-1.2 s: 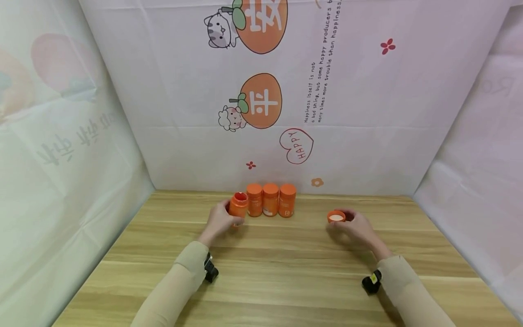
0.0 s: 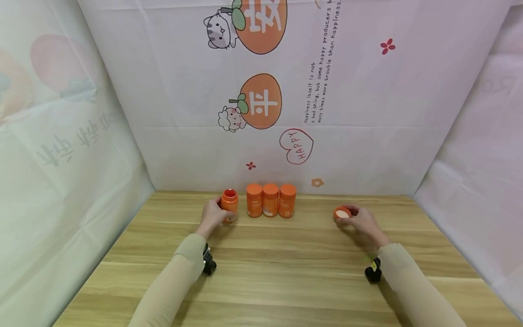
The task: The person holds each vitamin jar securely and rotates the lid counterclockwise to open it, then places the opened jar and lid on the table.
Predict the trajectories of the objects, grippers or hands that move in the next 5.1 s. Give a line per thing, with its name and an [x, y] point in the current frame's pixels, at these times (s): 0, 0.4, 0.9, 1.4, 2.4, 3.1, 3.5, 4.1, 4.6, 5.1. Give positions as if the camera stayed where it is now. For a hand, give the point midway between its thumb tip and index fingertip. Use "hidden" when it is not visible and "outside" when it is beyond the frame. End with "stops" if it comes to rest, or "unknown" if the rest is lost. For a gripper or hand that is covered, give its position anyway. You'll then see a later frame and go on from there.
orange vitamin jar: [230, 203] [228, 203] [225, 202] [222, 202] stops
left hand: [235, 208] [234, 206] [232, 204] [228, 204] [226, 203] [225, 203] [224, 203] [221, 206] [219, 212] [223, 215]
right hand: [345, 213] [346, 211] [348, 210] [349, 210] [351, 210] [352, 210] [352, 210] [355, 214] [359, 218] [354, 226]

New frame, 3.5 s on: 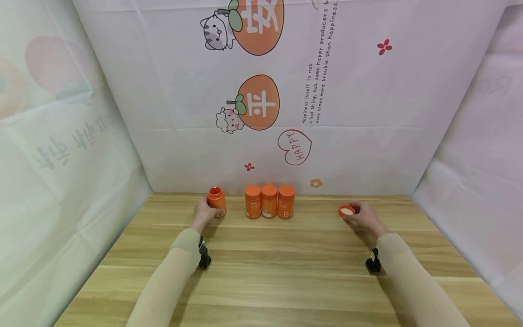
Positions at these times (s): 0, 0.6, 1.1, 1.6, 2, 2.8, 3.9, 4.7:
left hand: [223, 205] [219, 207] [217, 213] [222, 216] [225, 217] [241, 216] [252, 213] [255, 207]
right hand: [351, 211] [354, 214] [358, 218] [353, 226] [347, 229] [333, 227] [320, 223] [315, 223]

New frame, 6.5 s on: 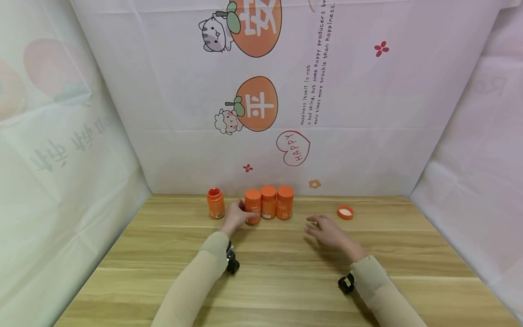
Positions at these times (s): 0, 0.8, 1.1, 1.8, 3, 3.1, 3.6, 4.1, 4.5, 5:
orange vitamin jar: [253, 208] [252, 211] [253, 212] [259, 218] [270, 228] [271, 228] [275, 229] [278, 233] stops
orange jar lid: [253, 194] [255, 197] [256, 198] [264, 207] [279, 219] [280, 218] [284, 220] [288, 224] [290, 226] [291, 228]
left hand: [257, 212] [256, 215] [257, 216] [263, 222] [275, 234] [276, 234] [280, 236] [284, 240] stops
right hand: [311, 223] [309, 222] [307, 222] [303, 221] [296, 220] [296, 220] [294, 218] [292, 218] stops

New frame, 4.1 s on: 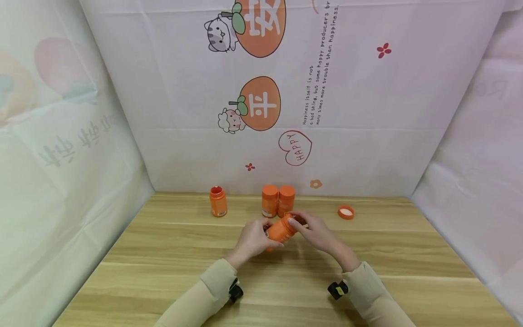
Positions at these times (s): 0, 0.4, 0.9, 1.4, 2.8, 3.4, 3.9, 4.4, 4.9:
orange jar lid: [290, 223] [292, 224] [293, 226] [294, 227] [295, 229] [297, 230] stops
right hand: [293, 217] [292, 218] [293, 221] [294, 221] [296, 226] [299, 229] [300, 231] [300, 222] [299, 223]

